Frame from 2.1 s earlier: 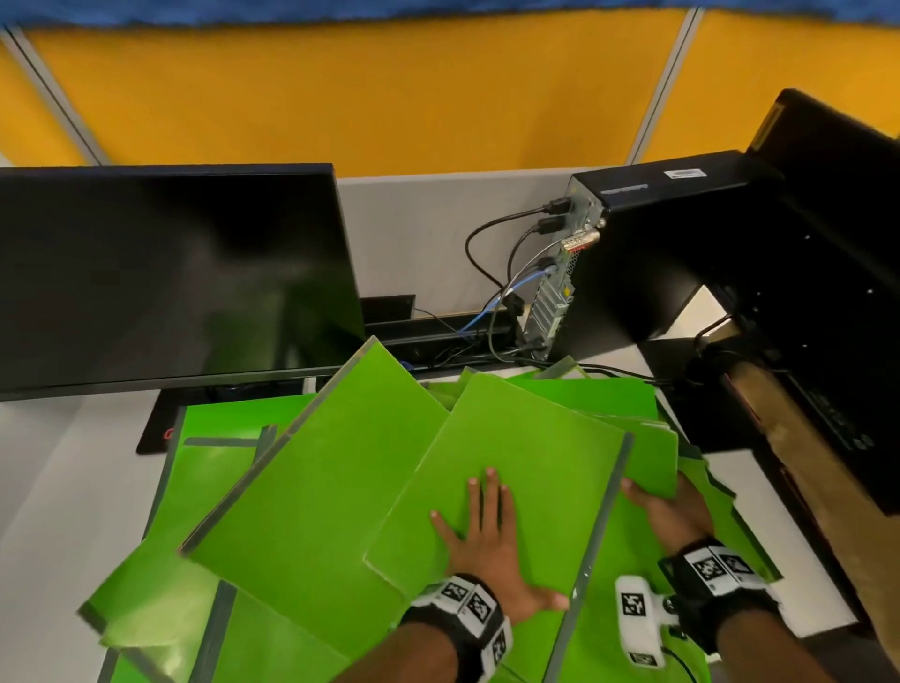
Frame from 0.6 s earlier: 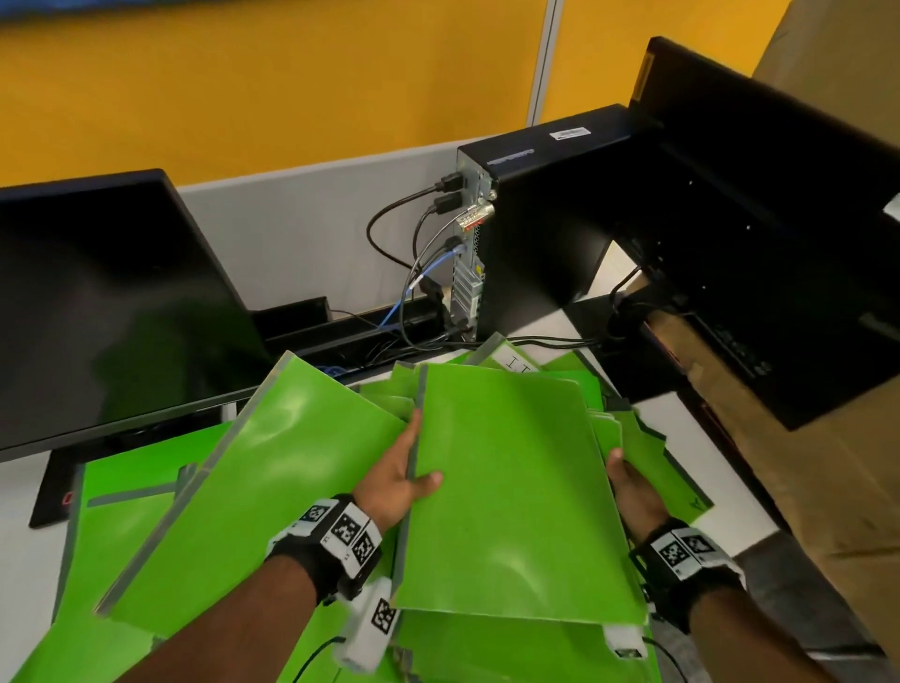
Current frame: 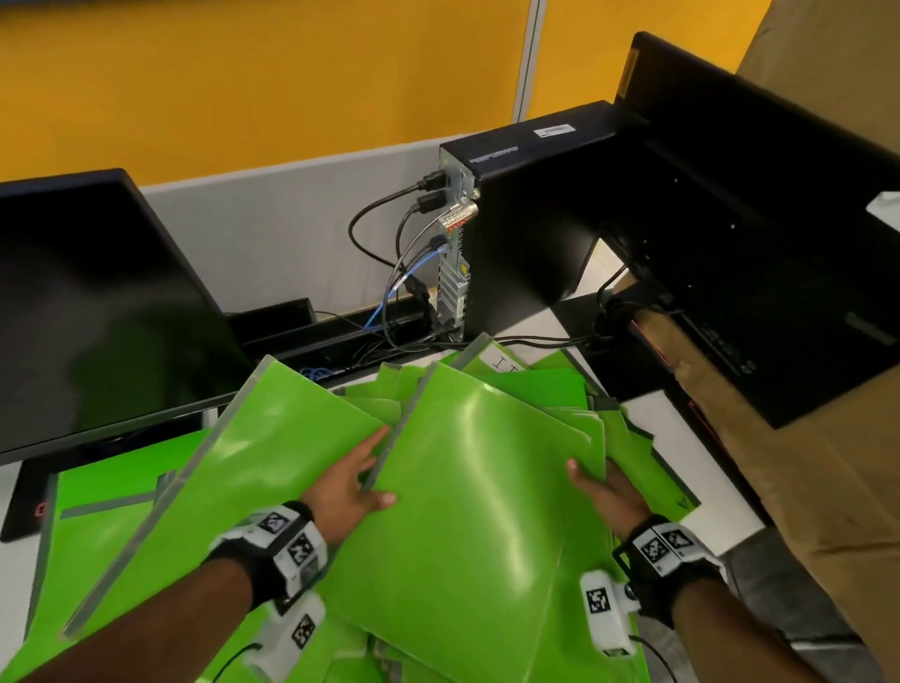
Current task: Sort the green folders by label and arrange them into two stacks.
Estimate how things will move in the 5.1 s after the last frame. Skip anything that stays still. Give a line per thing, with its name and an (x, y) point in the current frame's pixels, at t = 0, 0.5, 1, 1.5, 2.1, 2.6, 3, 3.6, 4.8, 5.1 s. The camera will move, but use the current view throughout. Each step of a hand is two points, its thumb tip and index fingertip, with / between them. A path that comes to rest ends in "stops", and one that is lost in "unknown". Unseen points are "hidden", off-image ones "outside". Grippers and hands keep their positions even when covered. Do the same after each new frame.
plain green folder with grey spine: (464, 521) (511, 530) (580, 529) (605, 527) (620, 539) (658, 523) (668, 520) (676, 521) (517, 502) (520, 509)
stack of green folders: (570, 542) (511, 517) (579, 515) (604, 514) (620, 525) (659, 509) (669, 510) (676, 507) (516, 492) (518, 498)
plain green folder with grey spine: (239, 486) (290, 517) (276, 513) (349, 513) (410, 518) (449, 533) (467, 533) (481, 530) (194, 483) (301, 541)
left hand: (398, 500)/(390, 424) (280, 470)/(246, 421) (227, 487)/(206, 468) (470, 558)/(473, 495) (358, 494)/(303, 444) (435, 506)/(369, 458) (427, 457)/(380, 453) (460, 486)/(436, 479) (161, 424)/(145, 399) (271, 468)/(252, 442)
right hand: (565, 457)/(599, 452) (563, 463)/(588, 453) (635, 465)/(647, 452) (658, 454)/(671, 444) (683, 469)/(702, 448) (726, 455)/(735, 438) (728, 442)/(742, 432) (737, 438)/(754, 435) (565, 434)/(574, 422) (568, 435)/(574, 421)

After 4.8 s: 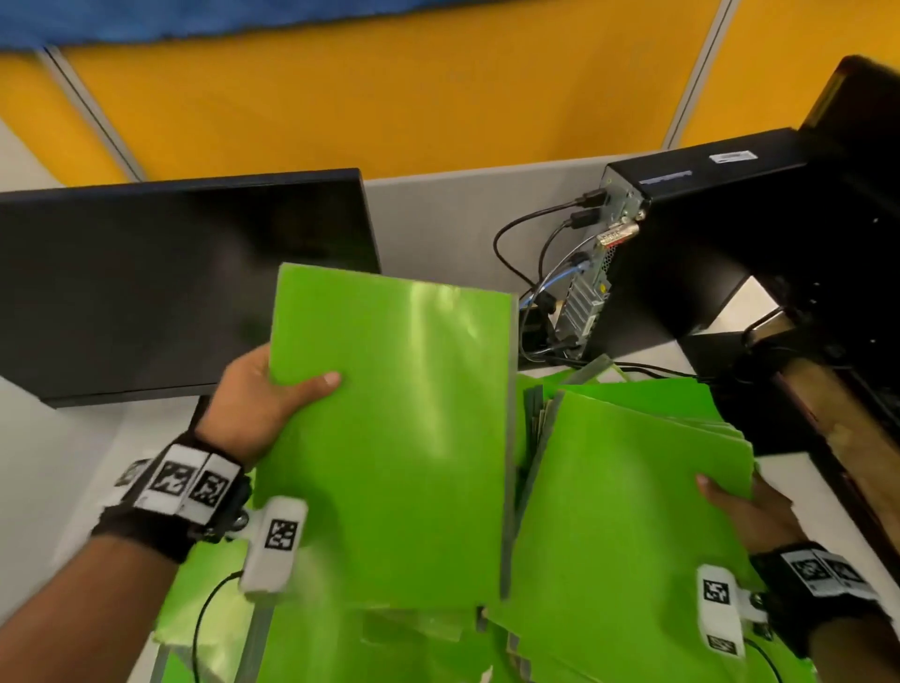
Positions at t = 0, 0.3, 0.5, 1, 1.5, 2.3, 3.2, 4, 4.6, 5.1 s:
plain green folder with grey spine: (626, 535) (627, 543) (629, 542) (639, 551) (639, 548) (632, 541) (615, 547) (668, 492) (691, 483) (680, 479)
stack of green folders: (626, 524) (627, 532) (630, 531) (639, 537) (640, 538) (632, 535) (615, 540) (657, 519) (675, 516) (654, 517)
plain green folder with grey spine: (391, 439) (428, 515) (423, 518) (443, 507) (429, 525) (439, 526) (620, 374) (518, 410) (427, 523) hidden
green folder labelled H.R: hidden hidden hidden (364, 403) (446, 395) (448, 406) (636, 353) (562, 546) (553, 540) (576, 542)
left hand: (338, 384)/(331, 361) (397, 443)/(383, 417) (393, 452)/(367, 436) (411, 437)/(368, 427) (404, 451)/(346, 436) (419, 460)/(368, 450) (537, 371)/(528, 345) (499, 619)/(545, 626) (695, 670)/(666, 557) (541, 475)/(500, 443)
right hand: (693, 476)/(702, 466) (696, 478)/(702, 464) (698, 476)/(705, 465) (704, 481)/(716, 471) (704, 484)/(716, 477) (702, 502)/(715, 484) (685, 475)/(703, 468) (687, 491)/(703, 474) (704, 491)/(711, 487) (705, 510)/(717, 484)

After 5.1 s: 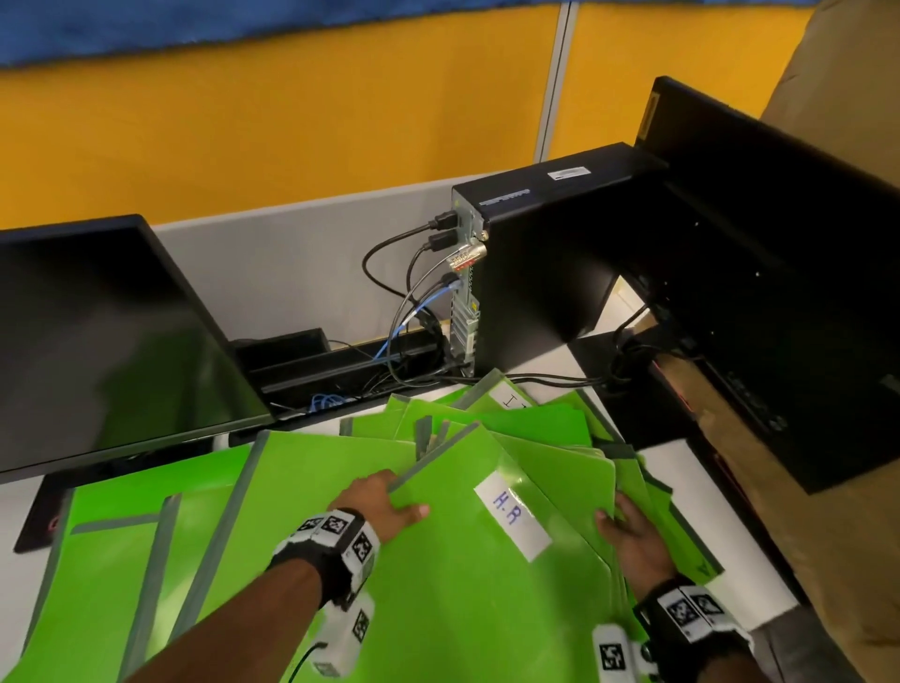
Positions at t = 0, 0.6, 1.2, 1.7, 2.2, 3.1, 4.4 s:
stack of green folders: (548, 528) (503, 541) (488, 529) (476, 541) (512, 529) (491, 547) (450, 557)
green folder labelled H.R: (471, 570) (503, 554) (488, 549) (479, 561) (515, 542) (494, 561) hidden
plain green folder with grey spine: (281, 514) (281, 514) (281, 514) (281, 514) (257, 572) (192, 618) (389, 596)
left hand: (430, 507)/(393, 476) (444, 531)/(394, 496) (415, 458)/(398, 440) (428, 470)/(415, 459) (288, 520)/(232, 497) (236, 558)/(198, 537) (394, 531)/(364, 510)
right hand: (592, 515)/(604, 485) (555, 507)/(597, 458) (541, 514)/(560, 443) (519, 512)/(555, 447) (560, 487)/(568, 462) (524, 495)/(545, 476) (506, 512)/(547, 482)

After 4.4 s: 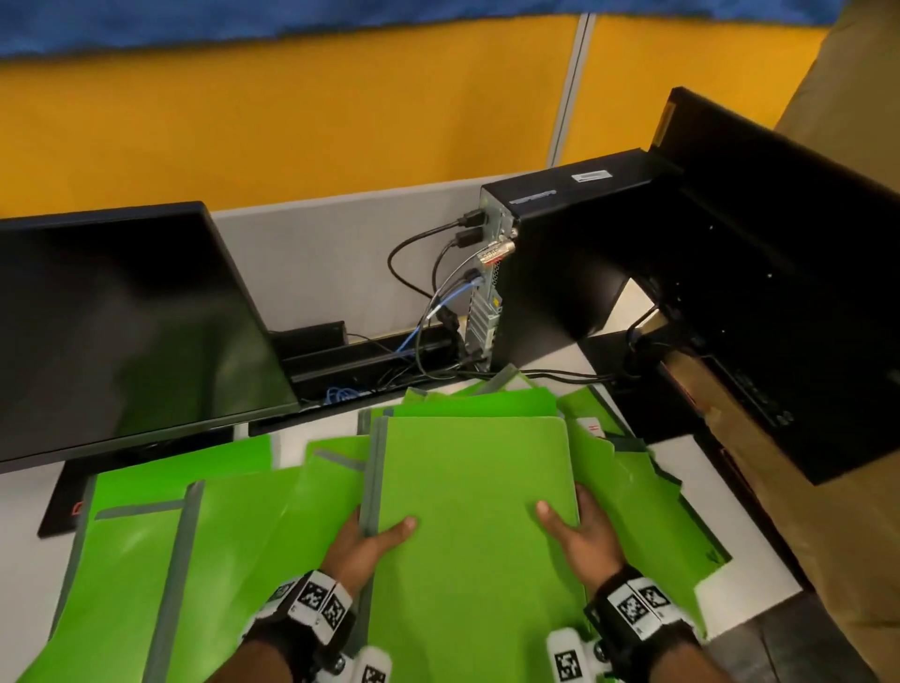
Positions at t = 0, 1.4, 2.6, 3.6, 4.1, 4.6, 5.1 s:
stack of green folders: (475, 542) (278, 582) (238, 605) (242, 603) (248, 640) (245, 677) (257, 656)
plain green folder with grey spine: (475, 549) (252, 588) (168, 630) (175, 619) outside outside hidden
green folder labelled ADMIN: hidden (438, 528) (442, 470) (364, 434) (299, 578) (263, 599) (255, 664)
left hand: (423, 515)/(387, 498) (214, 603)/(199, 603) (164, 630)/(122, 671) (180, 635)/(126, 675) (152, 647)/(151, 656) (103, 601)/(146, 621) (161, 611)/(145, 646)
right hand: (532, 497)/(566, 472) (478, 525)/(506, 486) (497, 358)/(490, 364) (466, 514)/(450, 470) outside/(314, 670) (290, 655)/(243, 614) outside/(229, 621)

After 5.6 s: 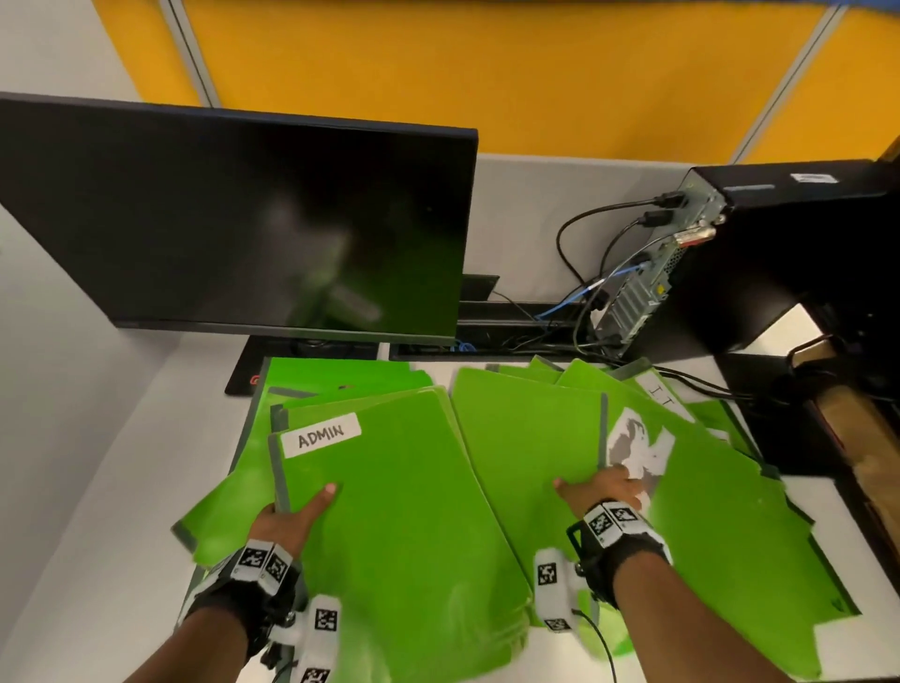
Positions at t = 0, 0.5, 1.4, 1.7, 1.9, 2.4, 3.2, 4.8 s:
stack of green folders: (394, 535) (394, 527) (395, 530) (390, 516) (390, 511) (391, 513) (375, 523) (388, 511)
green folder labelled ADMIN: (397, 538) (394, 527) (395, 534) (392, 520) (390, 517) (393, 517) (372, 529) hidden
green folder with blank white label: (534, 465) (629, 420) (606, 472) (623, 488) (618, 483) (632, 521) (559, 500) (393, 513)
green folder with torn label: (717, 528) (717, 528) (717, 528) (583, 547) (571, 534) (549, 543) hidden hidden
green folder labelled IT: (661, 397) (661, 397) (661, 397) (661, 397) (661, 397) (661, 397) (661, 397) (719, 556)
left hand: (336, 486)/(292, 516) (340, 491)/(288, 525) (343, 489)/(289, 527) (347, 490)/(278, 525) (351, 492)/(286, 531) (350, 492)/(282, 530) (328, 466)/(294, 498) (339, 490)/(282, 492)
right hand: (556, 483)/(624, 479) (678, 409)/(685, 372) (635, 462)/(630, 414) (642, 486)/(667, 468) (659, 484)/(689, 431) (669, 503)/(698, 450) (621, 453)/(623, 424) (826, 584)/(863, 573)

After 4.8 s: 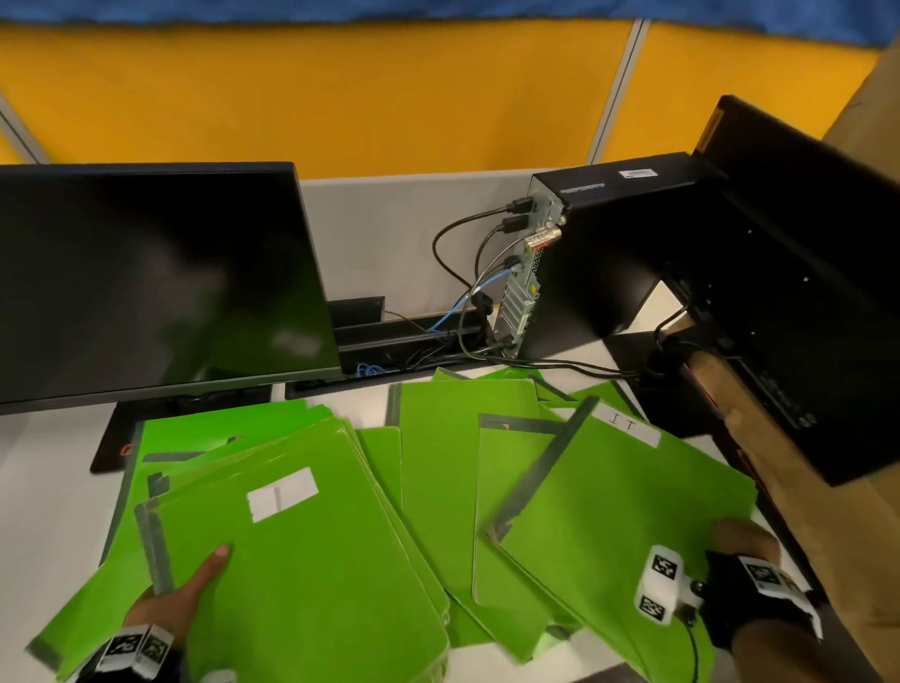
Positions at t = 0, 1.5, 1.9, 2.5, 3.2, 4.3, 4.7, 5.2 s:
stack of green folders: (295, 563) (296, 544) (297, 545) (263, 568) (306, 559) (304, 544) (298, 541) (306, 542)
green folder with blank white label: (295, 566) (300, 549) (301, 548) (248, 571) hidden hidden hidden hidden
green folder labelled IT: (626, 528) hidden (594, 486) (463, 504) (327, 552) (302, 543) stops
left hand: (230, 557)/(167, 573) (238, 530)/(179, 546) (234, 532)/(185, 564) (197, 506)/(195, 539) (211, 554)/(205, 546) (230, 523)/(191, 539) (222, 541)/(193, 542) (238, 540)/(190, 554)

